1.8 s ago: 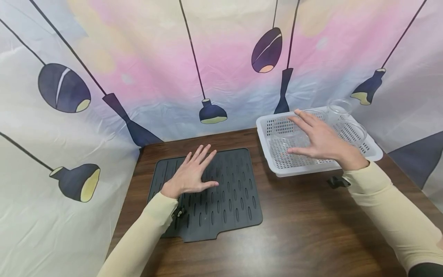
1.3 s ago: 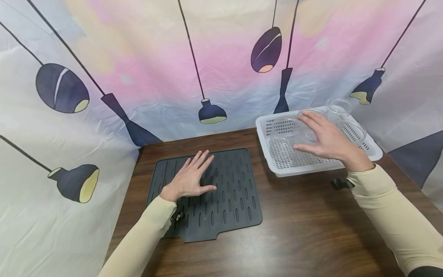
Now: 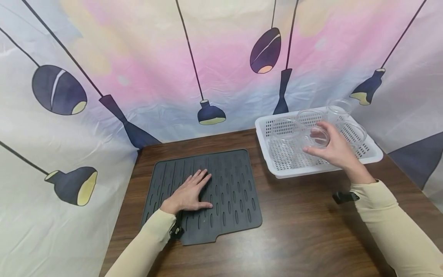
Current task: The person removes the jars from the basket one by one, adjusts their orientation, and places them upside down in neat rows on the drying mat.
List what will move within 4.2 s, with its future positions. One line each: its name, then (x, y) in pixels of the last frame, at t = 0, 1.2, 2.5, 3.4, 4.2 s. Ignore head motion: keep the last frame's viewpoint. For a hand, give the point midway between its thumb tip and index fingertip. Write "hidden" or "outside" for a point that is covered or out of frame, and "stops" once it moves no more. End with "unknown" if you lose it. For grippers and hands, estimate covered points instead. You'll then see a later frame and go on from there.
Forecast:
tall narrow clear jar: (311, 147) (310, 149) (310, 147) (315, 142) (312, 138)

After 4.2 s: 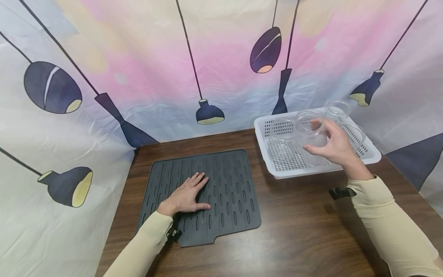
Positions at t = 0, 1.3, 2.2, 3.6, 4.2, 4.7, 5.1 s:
tall narrow clear jar: (312, 138) (301, 136) (288, 137) (265, 146) (261, 147) stops
right hand: (303, 136) (291, 135) (279, 137) (256, 148) (252, 150) stops

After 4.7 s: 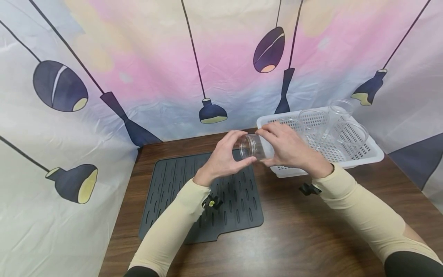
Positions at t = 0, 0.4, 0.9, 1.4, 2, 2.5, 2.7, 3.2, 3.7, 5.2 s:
tall narrow clear jar: (260, 146) (261, 146) (264, 143) (268, 139) (268, 135) (269, 132) (269, 131) (270, 132) (268, 130) (253, 132)
left hand: (247, 146) (246, 146) (243, 144) (239, 141) (237, 140) (235, 138) (235, 138) (235, 139) (233, 138) (213, 185)
right hand: (254, 148) (253, 148) (267, 135) (284, 123) (293, 119) (292, 121) (291, 122) (289, 123) (287, 120) (257, 121)

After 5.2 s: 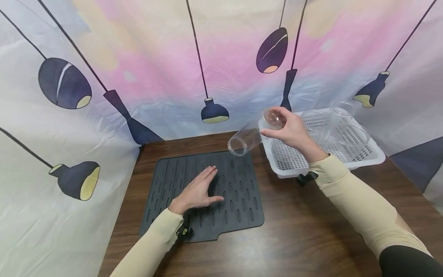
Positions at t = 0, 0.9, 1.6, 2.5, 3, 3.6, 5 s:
tall narrow clear jar: (255, 132) (248, 135) (240, 138) (235, 143) stops
left hand: (215, 184) (214, 194) unknown
right hand: (260, 121) (248, 123) (234, 126) (226, 130) (223, 131) (222, 129) (240, 118)

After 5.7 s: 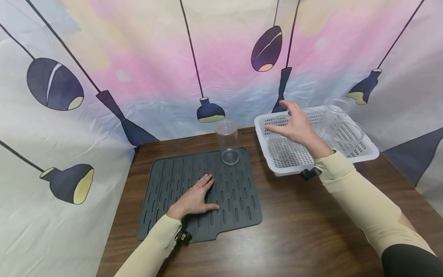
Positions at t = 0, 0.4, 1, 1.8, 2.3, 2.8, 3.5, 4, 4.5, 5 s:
right hand: (268, 113) (278, 117) (281, 122) (283, 126) (283, 129) (281, 132) (280, 143) (279, 140) (280, 139) (280, 135)

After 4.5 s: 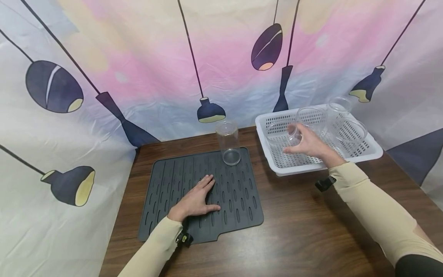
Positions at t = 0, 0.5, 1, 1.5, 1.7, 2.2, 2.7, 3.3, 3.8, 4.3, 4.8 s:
wide clear jar: (283, 138) (285, 136) (285, 133) (284, 130) (284, 130) (280, 130) (276, 131) (270, 133) (264, 136) (261, 139) (259, 138)
right hand: (281, 139) (281, 135) (281, 131) (281, 129) (281, 129) (276, 129) (271, 130) (265, 133) (257, 138) (254, 141) (259, 131)

